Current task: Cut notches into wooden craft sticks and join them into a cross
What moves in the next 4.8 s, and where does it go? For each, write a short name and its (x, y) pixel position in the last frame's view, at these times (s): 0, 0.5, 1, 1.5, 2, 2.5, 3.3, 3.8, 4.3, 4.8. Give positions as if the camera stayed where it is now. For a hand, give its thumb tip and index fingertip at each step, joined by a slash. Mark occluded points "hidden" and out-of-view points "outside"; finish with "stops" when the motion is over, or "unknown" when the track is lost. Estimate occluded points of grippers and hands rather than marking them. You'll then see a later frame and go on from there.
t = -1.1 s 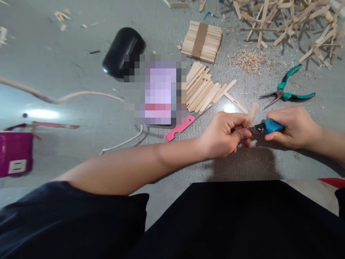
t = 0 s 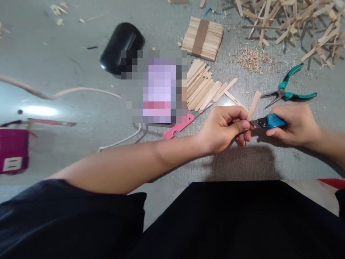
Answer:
wooden craft stick: (253, 109) (255, 113) (253, 106) (250, 104) (253, 107) (258, 115) (256, 115) (260, 113) (254, 109) (255, 108)
blue utility knife: (274, 121) (273, 123) (274, 119) (282, 118) (274, 120) (275, 123) (272, 126) (274, 123) (273, 121) (275, 120)
left hand: (272, 126)/(245, 131) (272, 133)/(246, 135) (267, 126)/(244, 129) (270, 123)/(244, 126) (275, 124)/(244, 129) (269, 132)/(249, 135) (251, 131)/(246, 142) (263, 132)/(251, 137) (264, 131)/(245, 132) (274, 128)/(250, 131)
right hand: (262, 136)/(280, 127) (260, 139)/(279, 127) (257, 133)/(270, 121) (267, 133)/(275, 120) (262, 137)/(275, 124) (264, 140)/(281, 127) (259, 141)/(281, 129) (260, 140)/(277, 127) (256, 137)/(273, 124) (264, 136)/(276, 125)

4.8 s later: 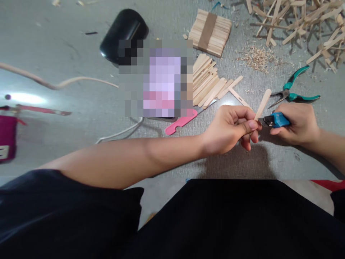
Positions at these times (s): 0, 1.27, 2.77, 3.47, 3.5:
wooden craft stick: (261, 107) (266, 109) (258, 99) stops
left hand: (280, 128)/(254, 130) (258, 125)/(252, 138) (264, 116)/(251, 123) (269, 121)/(256, 122) (269, 121)/(256, 122)
right hand: (267, 135)/(278, 126) (267, 135)/(279, 128) (264, 128)/(277, 122) (265, 125)/(277, 121) (266, 125)/(278, 120)

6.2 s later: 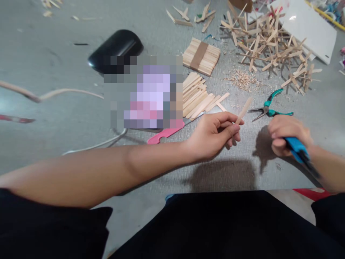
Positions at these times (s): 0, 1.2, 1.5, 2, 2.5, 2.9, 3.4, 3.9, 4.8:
wooden craft stick: (243, 113) (247, 118) (252, 122) (250, 132) (247, 125) (248, 120) (248, 118) (243, 116) (250, 125)
blue utility knife: (300, 153) (262, 128) (262, 130) (260, 132) (258, 133) (259, 129) (260, 129) (260, 127) (260, 135)
left hand: (247, 130)/(242, 127) (251, 137)/(239, 138) (246, 139)/(236, 140) (239, 143)/(236, 153) (238, 139)/(232, 153) (247, 136)/(239, 143) (246, 135)/(239, 139) (250, 132)/(238, 138) (242, 141)/(233, 157)
right hand: (264, 143)/(267, 138) (251, 141)/(260, 132) (251, 145)/(264, 136) unknown

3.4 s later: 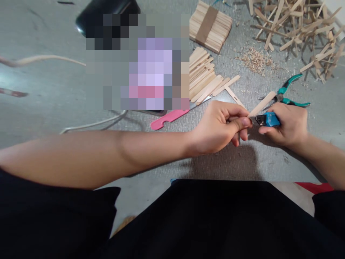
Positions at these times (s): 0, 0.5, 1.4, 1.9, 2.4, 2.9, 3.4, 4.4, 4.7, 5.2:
wooden craft stick: (260, 106) (256, 102) (264, 114) (265, 112) (260, 98) (262, 105) (256, 102) (259, 100) (261, 104) (259, 109)
left hand: (256, 125)/(249, 129) (262, 122)/(248, 127) (252, 131)/(242, 147) (250, 125)/(245, 134) (259, 118)/(246, 124) (259, 124)/(247, 131) (246, 122)/(246, 130) (255, 119)/(247, 127) (253, 122)/(248, 129) (252, 128)/(247, 139)
right hand: (253, 130)/(266, 122) (255, 130)/(267, 120) (261, 140)/(268, 129) (260, 137)/(276, 130) (259, 128)/(274, 124) (259, 130)/(275, 126) (252, 125)/(274, 123) (258, 127)/(271, 122) (259, 128)/(272, 123) (254, 135)/(269, 127)

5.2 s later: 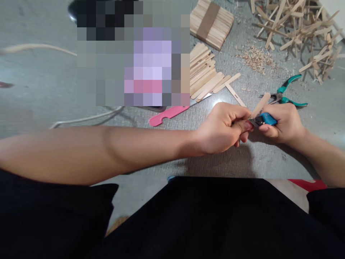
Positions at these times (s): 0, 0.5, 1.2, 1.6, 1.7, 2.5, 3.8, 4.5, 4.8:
wooden craft stick: (259, 107) (258, 97) (264, 103) (266, 108) (265, 107) (264, 108) (255, 100) (253, 96) (251, 105)
blue utility knife: (267, 119) (268, 112) (270, 117) (269, 120) (269, 122) (270, 120) (274, 114) (274, 112) (283, 112)
left hand: (252, 126)/(247, 136) (264, 116)/(249, 124) (260, 123)/(248, 132) (254, 125)/(244, 136) (253, 124)/(246, 133) (255, 125)/(246, 133) (274, 121)/(247, 128) (264, 114)/(247, 123) (246, 116)/(251, 112)
right hand: (254, 132)/(268, 125) (253, 123)/(270, 118) (257, 127)/(271, 125) (260, 130)/(274, 129) (258, 134)/(274, 129) (260, 132)/(270, 128) (259, 126)/(268, 119) (258, 123)/(270, 114) unknown

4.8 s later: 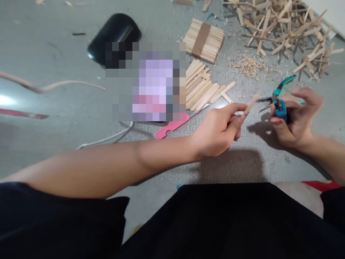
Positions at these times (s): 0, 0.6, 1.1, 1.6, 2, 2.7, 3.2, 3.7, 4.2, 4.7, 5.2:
wooden craft stick: (248, 109) (247, 134) (244, 133) (249, 152) (254, 137) (255, 141) (247, 141) (248, 135) (244, 130) (248, 129) (246, 126)
blue utility knife: (280, 113) (306, 112) (297, 109) (290, 107) (283, 107) (279, 113) (298, 101) (297, 119) (295, 138) (293, 143) (292, 148)
left hand: (244, 121)/(249, 116) (243, 139)/(246, 124) (241, 148)/(250, 123) (243, 147)/(252, 156) (240, 138)/(240, 141) (241, 133)/(252, 133) (236, 127)/(234, 133) (244, 140)/(238, 129) (242, 170)/(249, 135) (236, 181)/(258, 136) (238, 182)/(260, 134)

